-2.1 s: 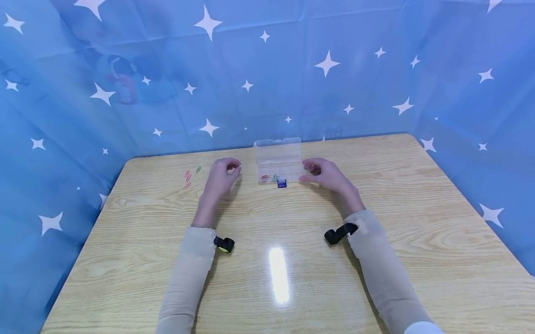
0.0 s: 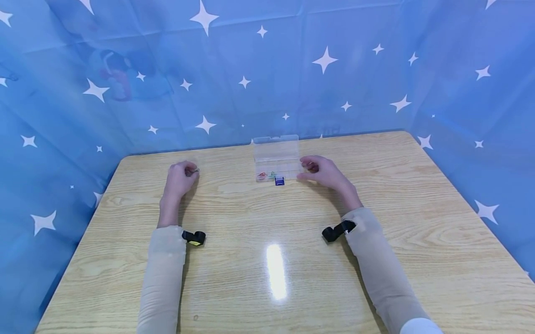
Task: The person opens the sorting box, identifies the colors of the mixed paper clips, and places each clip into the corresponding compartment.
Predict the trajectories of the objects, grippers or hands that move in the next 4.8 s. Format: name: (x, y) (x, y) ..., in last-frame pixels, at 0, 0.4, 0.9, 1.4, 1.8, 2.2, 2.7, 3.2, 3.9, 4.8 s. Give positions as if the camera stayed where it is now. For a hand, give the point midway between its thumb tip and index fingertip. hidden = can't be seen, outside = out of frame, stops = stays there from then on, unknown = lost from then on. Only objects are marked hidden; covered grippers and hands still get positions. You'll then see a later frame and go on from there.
green paper clip: (197, 170) (200, 173) (201, 170) (207, 169) (217, 165) (230, 163) (251, 164) (265, 165) (274, 168) hidden
left hand: (201, 170) (201, 175) (202, 173) (210, 170) (221, 166) (235, 165) (255, 165) (269, 167) (278, 170) (272, 168)

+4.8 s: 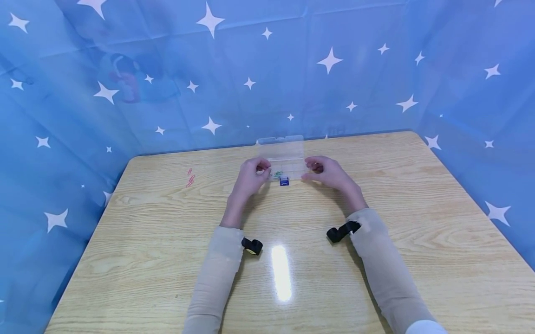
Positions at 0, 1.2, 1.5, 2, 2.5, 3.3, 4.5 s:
pink paper clip: (190, 183) (190, 183) hidden hidden hidden (191, 184) (218, 170)
left hand: (277, 168) (235, 172) (225, 174) (204, 176) (194, 180) (194, 185) (223, 171)

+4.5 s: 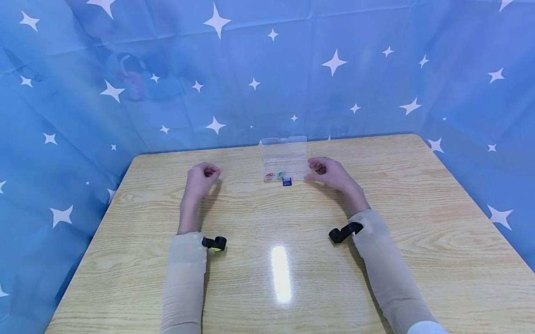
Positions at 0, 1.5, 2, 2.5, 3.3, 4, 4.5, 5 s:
pink paper clip: (222, 170) (266, 163) (269, 165) stops
left hand: (226, 171) (271, 164) (274, 165) (275, 165) (272, 164) (261, 164) (244, 168) (225, 171)

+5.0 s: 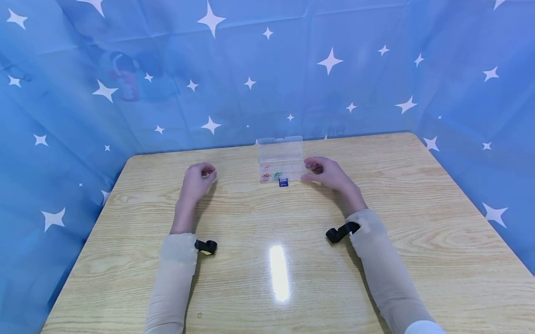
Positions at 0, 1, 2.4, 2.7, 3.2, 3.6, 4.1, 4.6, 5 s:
pink paper clip: (191, 177) (191, 177) (198, 176) (206, 172) (222, 167) (234, 163) (251, 162) (262, 164) (265, 167)
left hand: (221, 171) (195, 175) (202, 176) (211, 172) (227, 166) (239, 163) (257, 162) (267, 163) (270, 165)

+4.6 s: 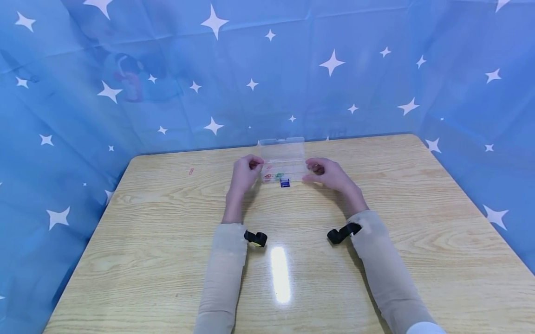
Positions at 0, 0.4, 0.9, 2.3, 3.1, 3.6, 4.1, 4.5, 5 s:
left hand: (269, 164) (271, 165) (271, 165) (229, 166) (204, 165) (194, 166) (196, 170) stops

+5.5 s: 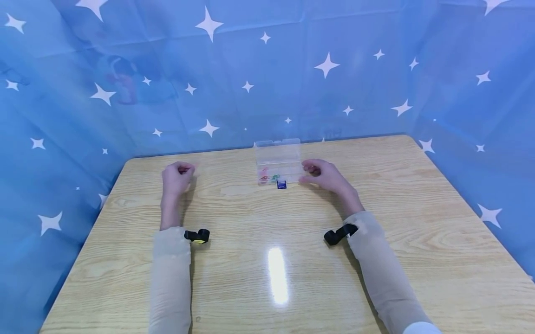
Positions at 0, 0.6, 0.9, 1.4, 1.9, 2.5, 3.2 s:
pink paper clip: (196, 167) (221, 163) (233, 162) (251, 163) (260, 164) (264, 167) hidden
left hand: (199, 167) (225, 162) (238, 163) (255, 164) (263, 165) (267, 166) (269, 165)

